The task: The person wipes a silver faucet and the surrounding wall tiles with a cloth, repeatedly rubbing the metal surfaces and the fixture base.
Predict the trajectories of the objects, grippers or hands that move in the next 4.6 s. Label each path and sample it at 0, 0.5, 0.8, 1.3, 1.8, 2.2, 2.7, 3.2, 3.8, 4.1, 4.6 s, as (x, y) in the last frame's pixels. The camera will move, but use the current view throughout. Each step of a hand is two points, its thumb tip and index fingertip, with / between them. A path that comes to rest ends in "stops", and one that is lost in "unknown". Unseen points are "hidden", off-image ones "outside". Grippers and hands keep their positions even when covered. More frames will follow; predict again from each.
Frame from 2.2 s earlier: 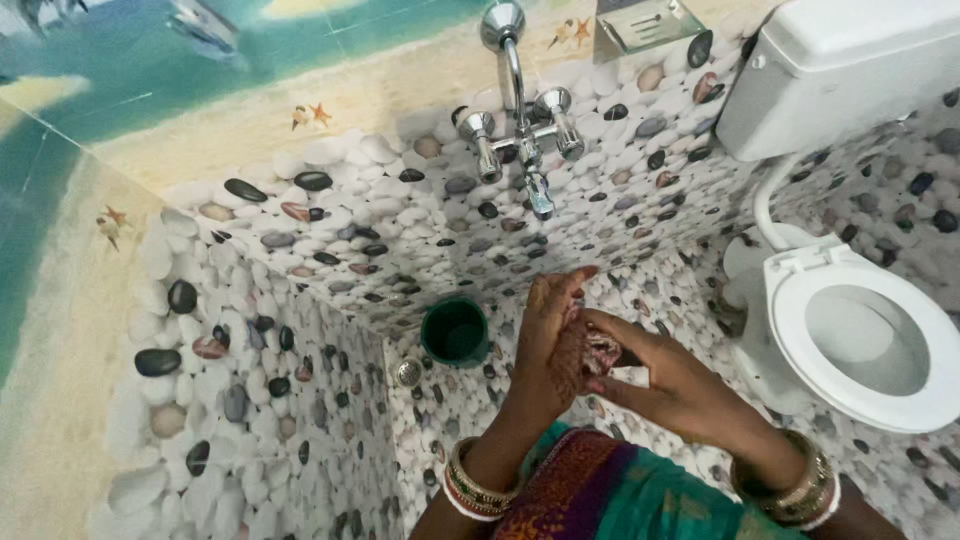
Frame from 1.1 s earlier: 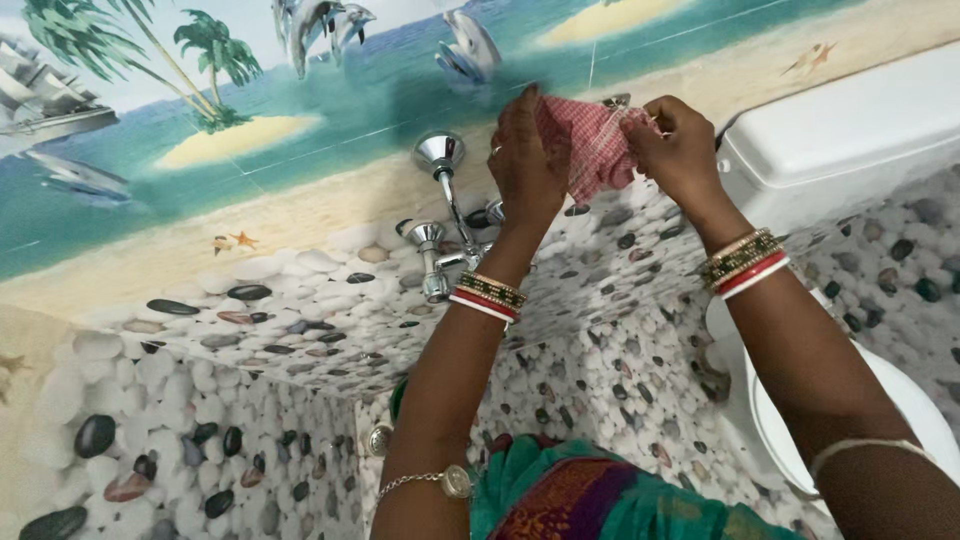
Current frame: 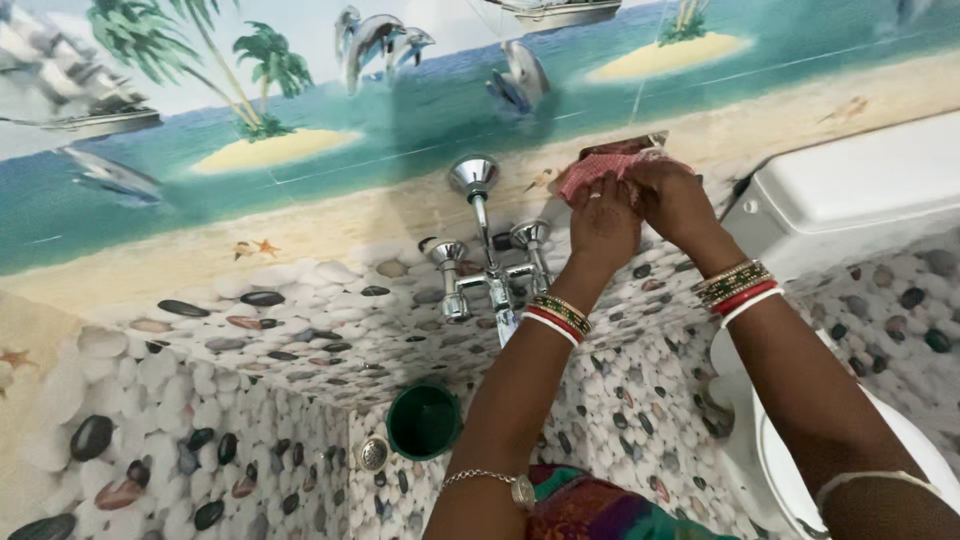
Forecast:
red checked cloth: (600, 170) (604, 183) (608, 163) (601, 166) (468, 177) (477, 264) (471, 216) (489, 265) (532, 250) (532, 263) (522, 258)
left hand: (641, 210)/(626, 179) (642, 218)/(638, 200) (642, 204)/(643, 181) (636, 208)/(640, 181) (496, 218)/(500, 187) (483, 282)/(476, 266) (480, 242)/(465, 208) (494, 277)/(491, 257) (545, 271)/(538, 250) (552, 283)/(538, 260) (554, 279)/(538, 254)
right hand: (637, 194)/(628, 177) (650, 201)/(640, 193) (646, 185)/(638, 174) (644, 186)/(638, 177) (510, 201)/(500, 189) (488, 274)/(483, 266) (485, 232)/(476, 224) (490, 271)/(494, 257) (529, 250)/(523, 247) (550, 283)/(537, 261) (549, 271)/(540, 257)

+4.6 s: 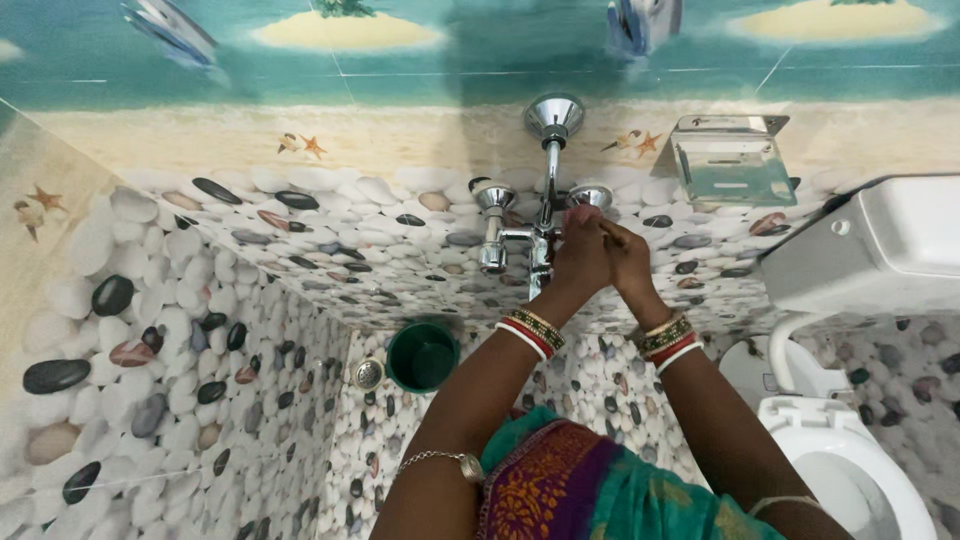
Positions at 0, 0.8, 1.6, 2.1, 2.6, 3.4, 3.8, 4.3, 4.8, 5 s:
red checked cloth: (582, 216) (587, 205) (586, 231) (592, 214) (597, 235) (602, 232) (599, 230) (587, 233) (568, 254) (576, 285)
left hand: (610, 247)/(600, 217) (614, 226)/(606, 220) (611, 250)/(603, 236) (616, 244)/(602, 216) (552, 246)/(548, 240) (551, 252)/(543, 229) (545, 256)/(544, 234) (542, 255)/(540, 231) (548, 238)/(561, 225) (553, 272)/(569, 254)
right hand: (605, 238)/(599, 221) (606, 237)/(601, 214) (602, 257)/(603, 241) (607, 247)/(601, 231) (554, 248)/(540, 233) (550, 255)/(549, 238) (553, 253)/(545, 239) (553, 254)/(539, 239) (552, 243)/(559, 227) (573, 264)/(577, 250)

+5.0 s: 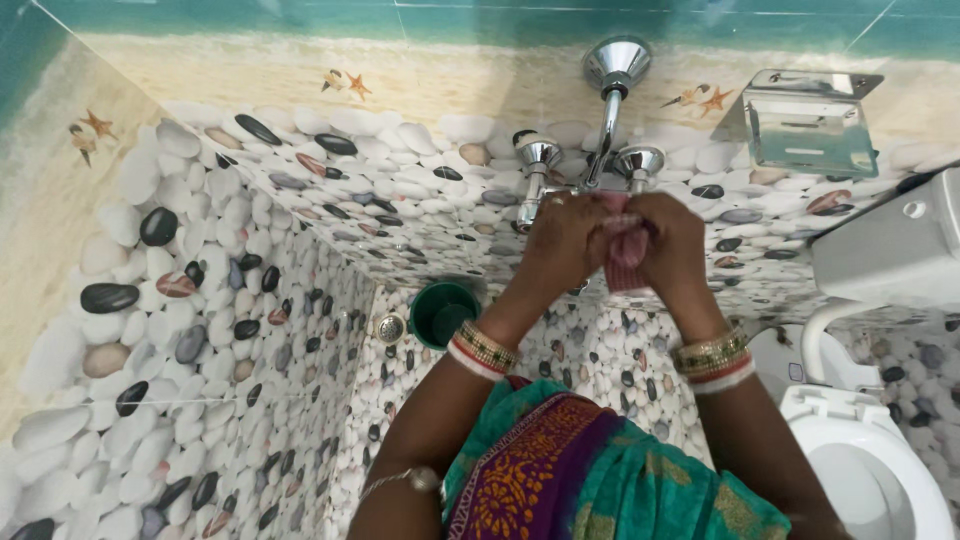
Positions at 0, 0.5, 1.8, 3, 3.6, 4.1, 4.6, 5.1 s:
red checked cloth: (624, 247) (565, 247) (570, 259) (572, 256) (576, 256) (572, 262) (603, 251) (582, 252)
left hand: (602, 231)/(622, 213) (574, 267)/(571, 241) (560, 268)/(569, 255) (574, 247)/(573, 229) (576, 254)/(578, 243) (569, 256)/(563, 231) (599, 280)/(595, 258) (587, 215)/(580, 195)
right hand: (623, 225)/(630, 210) (576, 268)/(571, 240) (582, 274)/(576, 249) (579, 250)/(571, 236) (583, 255)/(576, 239) (579, 258)/(570, 237) (628, 260)/(611, 243) (592, 210)/(590, 205)

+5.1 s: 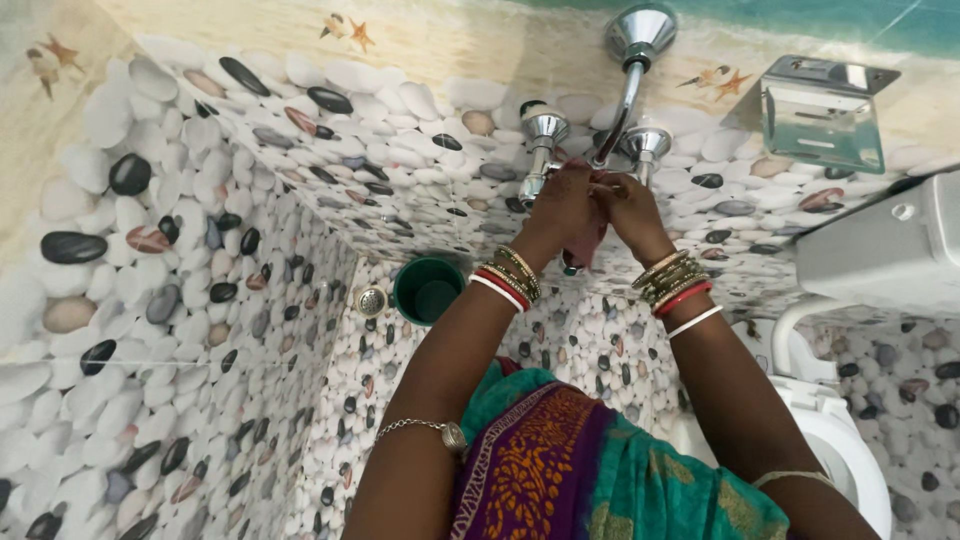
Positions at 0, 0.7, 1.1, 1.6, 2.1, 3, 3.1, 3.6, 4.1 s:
red checked cloth: (585, 233) (589, 176) (618, 158) (605, 162) (603, 159) (533, 166) (561, 170) (555, 162) (562, 168)
left hand: (593, 195)/(588, 173) (582, 186)/(579, 175) (622, 198)/(628, 167) (614, 199)/(612, 186) (608, 192)/(603, 186) (525, 175)/(538, 165) (530, 174)/(545, 171) (525, 175)/(541, 171) (537, 171)/(538, 168)
right hand: (600, 189)/(597, 185) (594, 192)/(588, 179) (628, 169)/(627, 149) (606, 180)/(606, 170) (596, 199)/(599, 178) (531, 209)/(533, 167) (530, 203)/(531, 160) (525, 193)/(516, 162) (541, 181)/(541, 152)

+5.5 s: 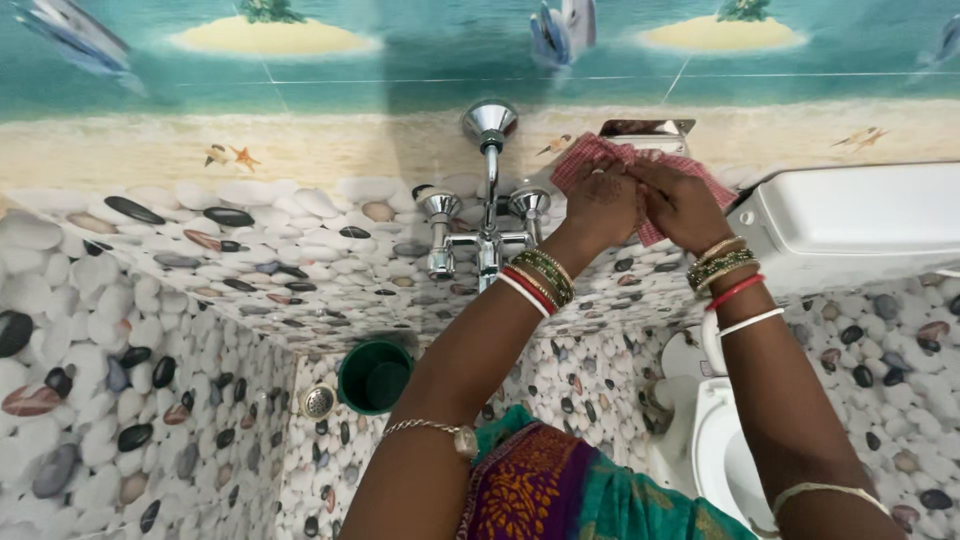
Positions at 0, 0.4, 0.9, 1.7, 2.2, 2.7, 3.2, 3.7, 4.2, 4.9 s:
red checked cloth: (636, 170) (657, 183) (654, 181) (653, 181) (651, 167) (647, 154) (651, 156) (607, 190) (469, 170) (476, 193)
left hand: (636, 200)/(626, 185) (656, 222)/(642, 217) (652, 223)/(649, 193) (650, 223)/(648, 183) (649, 209)/(646, 180) (646, 198)/(644, 169) (647, 212)/(646, 169) (607, 193)/(619, 167) (475, 219)/(474, 178) (475, 198)/(475, 174)
right hand: (645, 191)/(635, 170) (671, 203)/(658, 179) (665, 207)/(658, 184) (663, 203)/(660, 179) (659, 194)/(652, 176) (657, 178)/(654, 172) (660, 185)/(651, 161) (601, 194)/(605, 173) (491, 204)/(479, 173) (489, 194)/(489, 184)

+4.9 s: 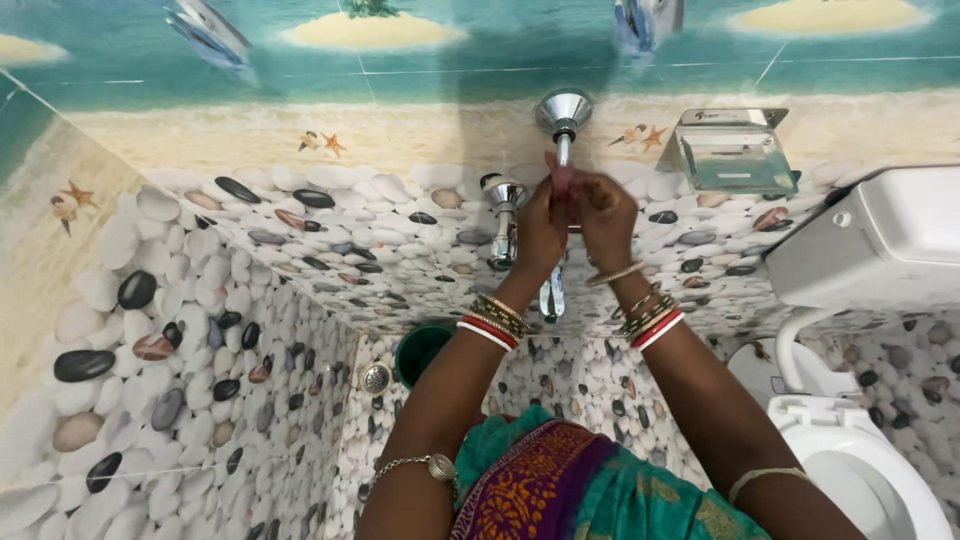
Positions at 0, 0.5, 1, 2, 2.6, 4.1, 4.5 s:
red checked cloth: (562, 183) (564, 183) (564, 170) (565, 179) (567, 196) (557, 246) (561, 243)
left hand: (563, 188)/(566, 164) (566, 190)/(570, 167) (567, 183)/(573, 164) (570, 185)/(572, 171) (568, 200)/(575, 177) (561, 264)/(566, 255) (571, 269)/(570, 246)
right hand: (574, 186)/(575, 176) (576, 188)/(578, 179) (582, 181)/(582, 166) (579, 188)/(574, 174) (568, 203)/(571, 174) (568, 262)/(563, 235) (570, 257)/(569, 236)

